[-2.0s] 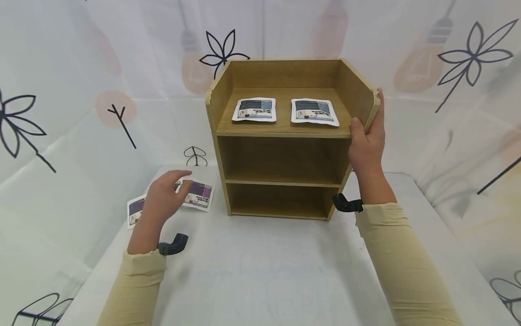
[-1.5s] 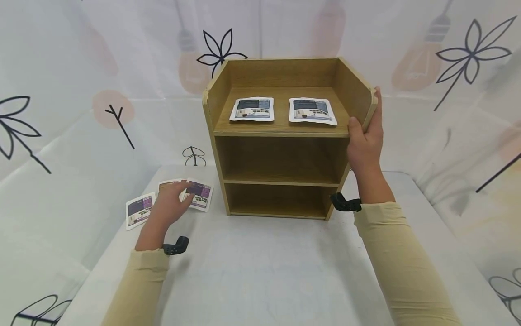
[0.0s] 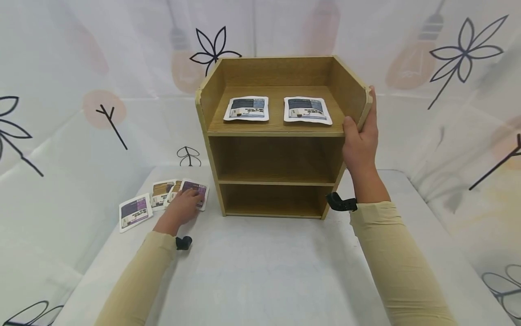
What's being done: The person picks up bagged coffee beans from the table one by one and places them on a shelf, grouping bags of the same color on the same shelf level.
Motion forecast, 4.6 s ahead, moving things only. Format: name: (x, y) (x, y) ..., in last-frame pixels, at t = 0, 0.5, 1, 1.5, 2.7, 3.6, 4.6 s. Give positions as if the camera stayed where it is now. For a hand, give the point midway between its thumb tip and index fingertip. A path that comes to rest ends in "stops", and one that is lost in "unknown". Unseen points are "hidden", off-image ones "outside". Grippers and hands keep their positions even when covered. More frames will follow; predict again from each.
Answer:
purple coffee bag: (193, 195) (190, 190) (186, 187) (185, 188) (190, 190) (206, 196) (229, 182)
left hand: (205, 203) (206, 196) (199, 191) (196, 194) (192, 193) (203, 197) (226, 182)

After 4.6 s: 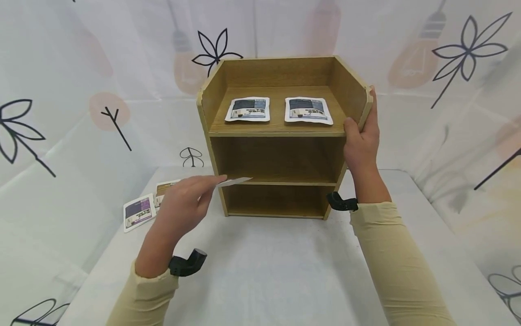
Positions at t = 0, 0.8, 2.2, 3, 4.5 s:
purple coffee bag: (230, 182) (245, 176) (246, 170) (246, 163) (245, 161)
left hand: (227, 182) (246, 179) (260, 183) (260, 176) (248, 182)

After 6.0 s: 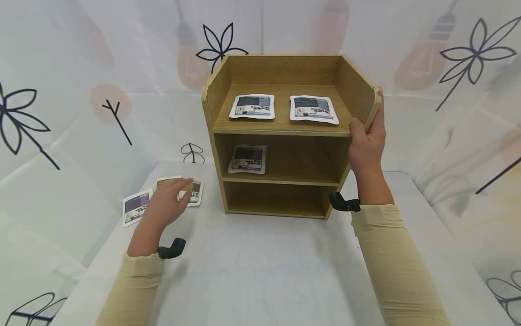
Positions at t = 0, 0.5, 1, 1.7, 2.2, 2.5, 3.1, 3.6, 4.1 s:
purple coffee bag: (138, 206) (138, 206) (138, 206) (142, 204) (140, 203) (139, 202) (136, 196) (137, 188) (151, 180)
left hand: (198, 187) (181, 193) (165, 200) (154, 206) (153, 209) (152, 208) (135, 201) (135, 193) (145, 185)

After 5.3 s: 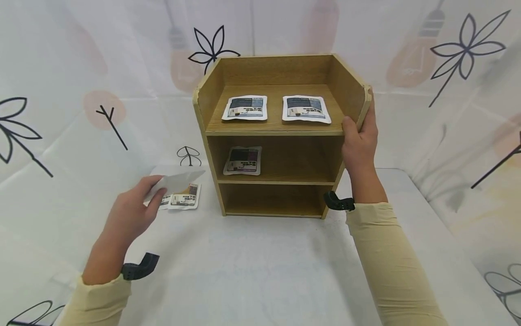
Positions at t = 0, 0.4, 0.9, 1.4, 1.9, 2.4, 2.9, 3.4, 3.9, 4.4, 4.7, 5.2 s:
purple coffee bag: (174, 183) (199, 181) (233, 177) (264, 175) (291, 178) (299, 180) (299, 174) (298, 164) stops
left hand: (170, 187) (193, 184) (227, 178) (259, 176) (291, 180) (306, 183) (315, 187) (313, 176) (314, 172) (312, 172) (307, 175) (293, 183)

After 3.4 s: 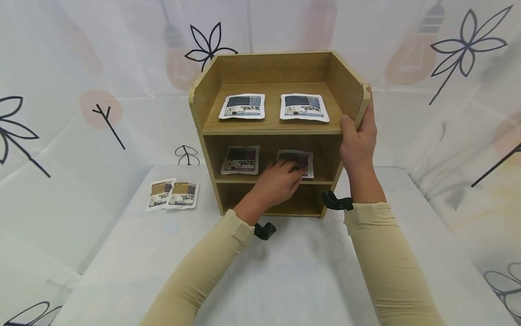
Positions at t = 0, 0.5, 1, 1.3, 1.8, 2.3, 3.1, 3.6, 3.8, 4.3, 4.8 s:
left hand: (311, 176) (313, 172) (311, 171) (305, 174) (291, 182) (273, 188) (235, 195) (214, 198) (209, 199) (199, 202) (192, 202)

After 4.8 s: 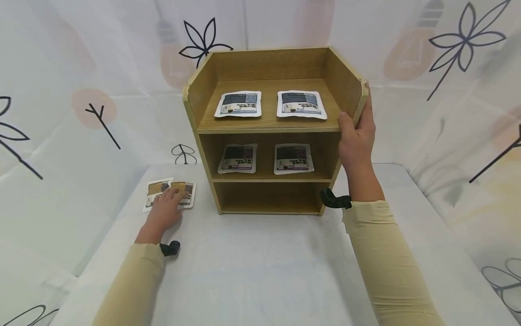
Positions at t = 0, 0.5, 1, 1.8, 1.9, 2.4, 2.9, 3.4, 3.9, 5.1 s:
brown coffee bag: (181, 195) (183, 192) (188, 191) (189, 199) (188, 201) (189, 208) (198, 213) (212, 217) (231, 213) (244, 203)
left hand: (189, 202) (192, 200) (193, 197) (190, 200) (189, 201) (191, 207) (199, 211) (213, 216) (230, 212) (248, 206)

